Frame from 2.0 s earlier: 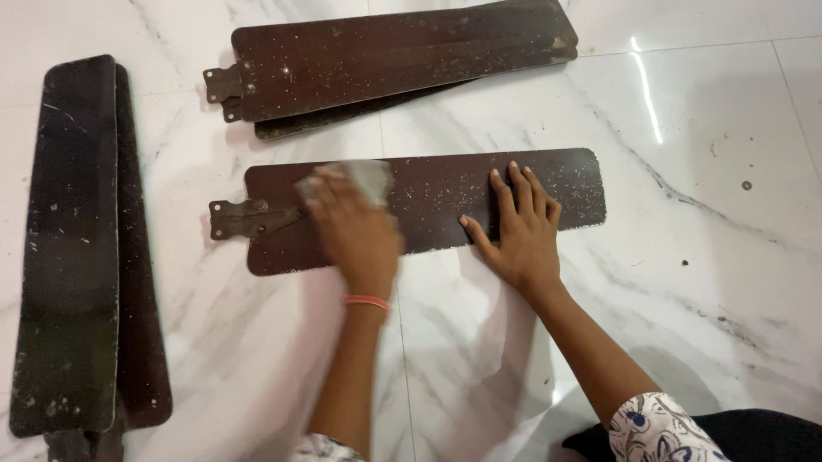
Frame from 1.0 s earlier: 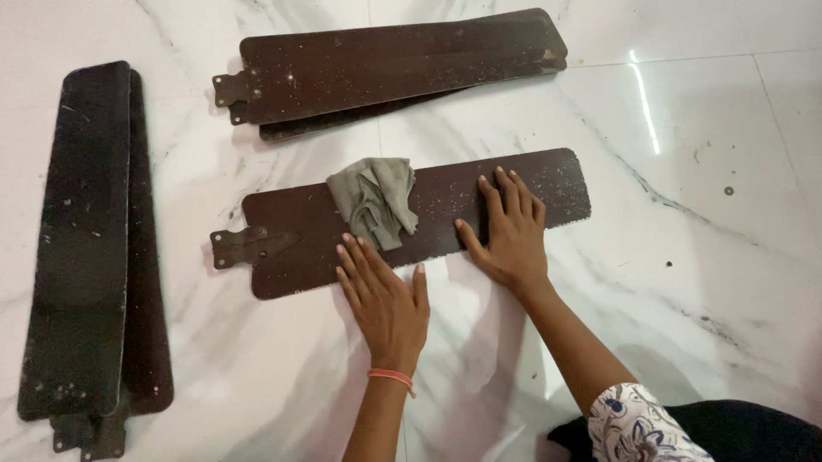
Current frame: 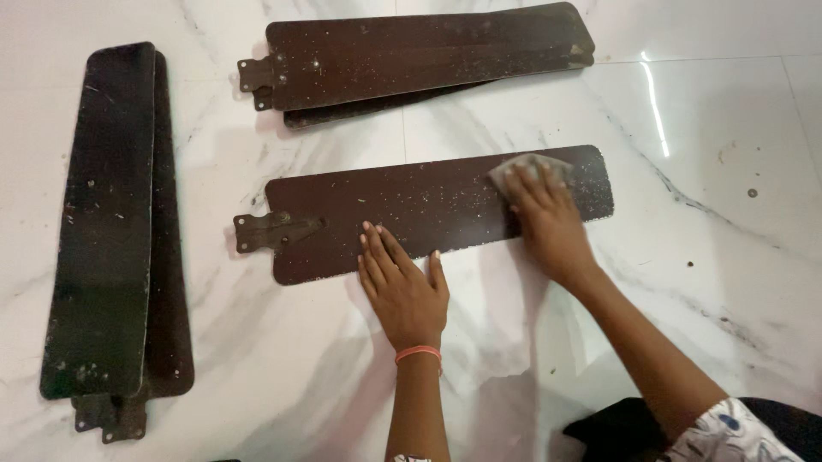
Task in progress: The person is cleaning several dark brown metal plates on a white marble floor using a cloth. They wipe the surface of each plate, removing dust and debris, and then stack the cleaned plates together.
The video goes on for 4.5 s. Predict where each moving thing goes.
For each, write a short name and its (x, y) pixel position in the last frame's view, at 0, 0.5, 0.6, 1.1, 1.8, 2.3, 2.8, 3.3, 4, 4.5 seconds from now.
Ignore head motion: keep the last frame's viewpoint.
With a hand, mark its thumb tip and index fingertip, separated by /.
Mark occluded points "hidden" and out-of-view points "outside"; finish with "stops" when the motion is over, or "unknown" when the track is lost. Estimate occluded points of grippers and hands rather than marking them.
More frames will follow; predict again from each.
grey cloth: (529, 177) (473, 202) (448, 216) (587, 169) (574, 162) (445, 220) (582, 181) (491, 184) (449, 212) (541, 160)
right hand: (518, 205)/(506, 168) (460, 244)/(452, 200) (447, 256)/(427, 216) (558, 188)/(566, 152) (562, 189)/(557, 147) (438, 262)/(429, 223) (561, 210)/(568, 171) (495, 212)/(481, 189) (456, 244)/(448, 228) (526, 198)/(527, 161)

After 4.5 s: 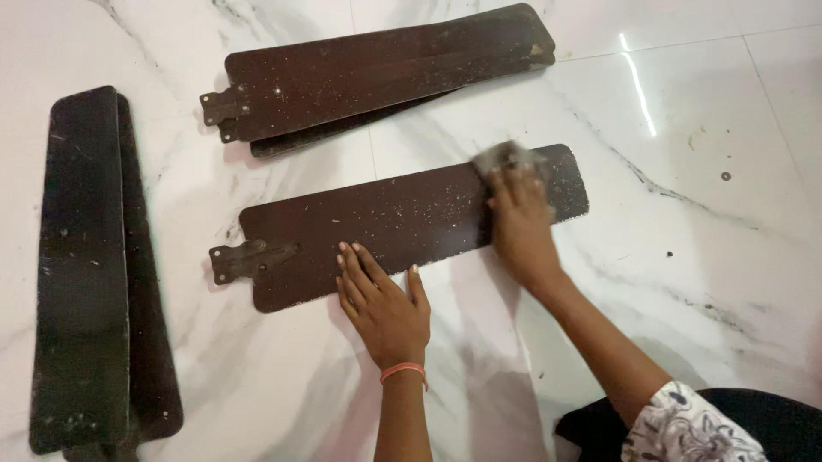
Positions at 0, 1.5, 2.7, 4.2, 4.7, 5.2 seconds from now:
grey cloth: (509, 164) (589, 160) (426, 227) (394, 201) (335, 201) (392, 208)
left hand: (410, 266)/(352, 245) (410, 265)/(352, 244) (411, 272)/(352, 245) (422, 208)/(391, 183) (352, 211)/(315, 184) (405, 218)/(376, 185)
right hand: (498, 203)/(495, 166) (572, 191)/(578, 170) (485, 198)/(480, 165) (474, 213)/(500, 172) stops

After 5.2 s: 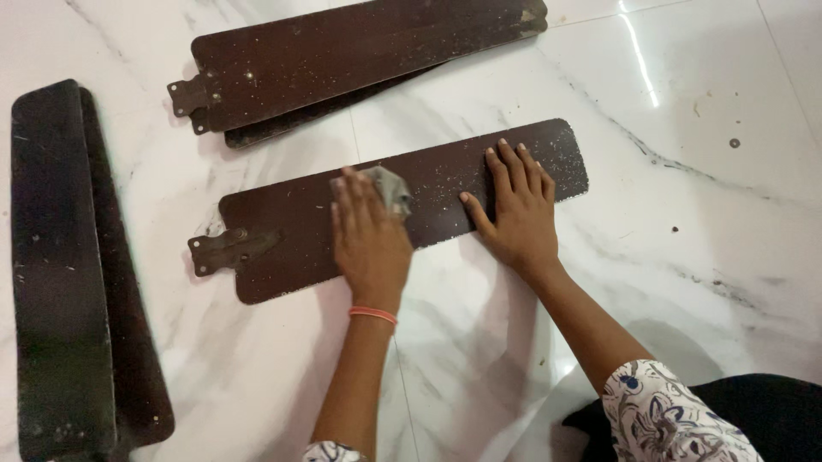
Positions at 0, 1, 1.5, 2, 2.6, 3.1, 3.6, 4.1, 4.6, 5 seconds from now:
grey cloth: (380, 194) (428, 213) (416, 218) (489, 146) (390, 201) (535, 165) (427, 223) (548, 152) (502, 156) (464, 185)
left hand: (395, 203)/(362, 170) (435, 229)/(388, 183) (413, 265)/(377, 232) (411, 260)/(381, 230) (423, 263)/(382, 232) (414, 259)/(382, 229) stops
right hand: (465, 194)/(493, 149) (465, 194)/(491, 149) (437, 224)/(454, 160) (480, 169)/(472, 133) (408, 238)/(377, 201) (536, 206)/(523, 156) (445, 267)/(414, 228) (544, 201)/(538, 143) (521, 199)/(492, 149) (487, 234)/(455, 184)

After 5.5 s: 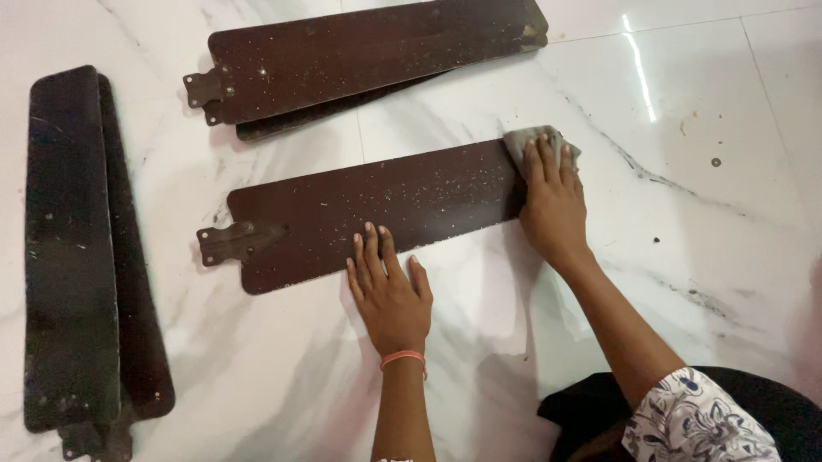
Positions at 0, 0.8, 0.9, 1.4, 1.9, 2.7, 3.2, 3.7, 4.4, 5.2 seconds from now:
grey cloth: (539, 150) (564, 157) (555, 157) (450, 177) (427, 192) (453, 194) (427, 215) (427, 215) (372, 203) (399, 220)
left hand: (410, 258)/(382, 229) (410, 259)/(381, 229) (410, 257)/(382, 228) (412, 260)/(383, 229) (411, 258)/(381, 229) (411, 258)/(381, 228) (411, 258)/(380, 228) (441, 225)/(383, 201) (416, 218)/(388, 180) (439, 236)/(406, 200)
right hand: (538, 194)/(528, 142) (561, 199)/(561, 148) (541, 196)/(550, 151) (479, 213)/(442, 177) (439, 240)/(416, 196) (447, 231)/(447, 188) (465, 199)/(464, 164) (473, 202)/(464, 165) (473, 198)/(464, 164) (474, 194)/(465, 163)

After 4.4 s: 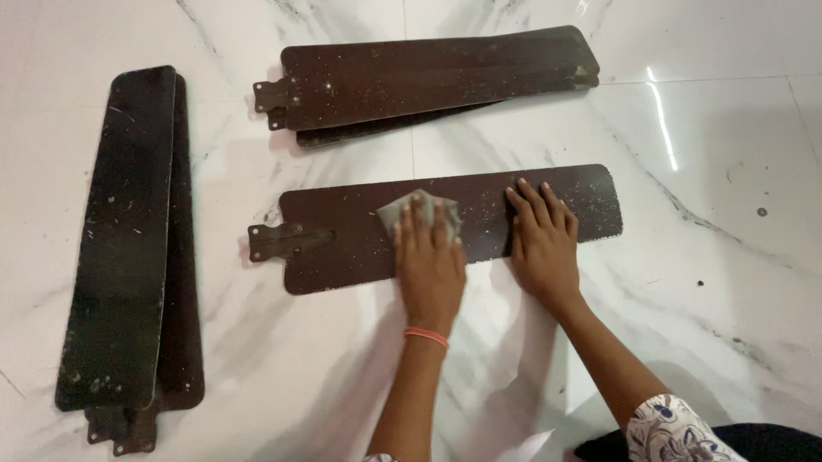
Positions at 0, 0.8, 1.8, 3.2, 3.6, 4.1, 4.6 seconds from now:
grey cloth: (419, 217) (444, 236) (373, 209) (433, 207) (356, 205) (378, 214) (436, 232)
left hand: (460, 236)/(437, 197) (482, 256)/(452, 218) (410, 220)/(380, 189) (466, 228)/(443, 186) (400, 210)/(364, 180) (411, 224)/(382, 188) (469, 260)/(449, 216)

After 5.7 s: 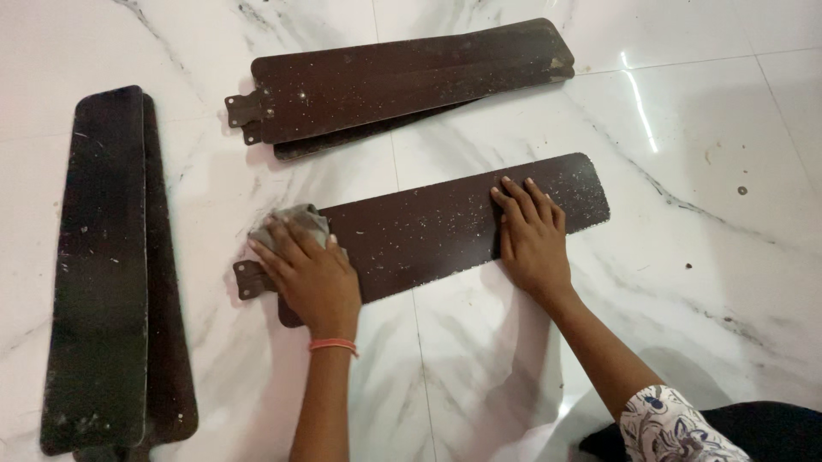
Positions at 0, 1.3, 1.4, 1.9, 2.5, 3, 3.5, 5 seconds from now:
grey cloth: (289, 232) (446, 235) (446, 235) (450, 208) (470, 201) (577, 179) (451, 222) (321, 195)
dark brown metal fan blade: (438, 235) (438, 235) (438, 235) (438, 235) (438, 235) (438, 235) (438, 235) (259, 99)
left hand: (332, 236)/(284, 215) (453, 282)/(412, 245) (450, 283)/(412, 244) (430, 283)/(411, 246) (433, 283)/(411, 247) (433, 282)/(412, 246) (441, 276)/(413, 248) (201, 173)/(187, 167)
right hand: (506, 218)/(497, 189) (503, 217)/(499, 186) (493, 221)/(515, 177) (447, 235)/(439, 210) (459, 240)/(451, 203) (573, 212)/(563, 173) (475, 260)/(439, 227) (334, 213)/(339, 156)

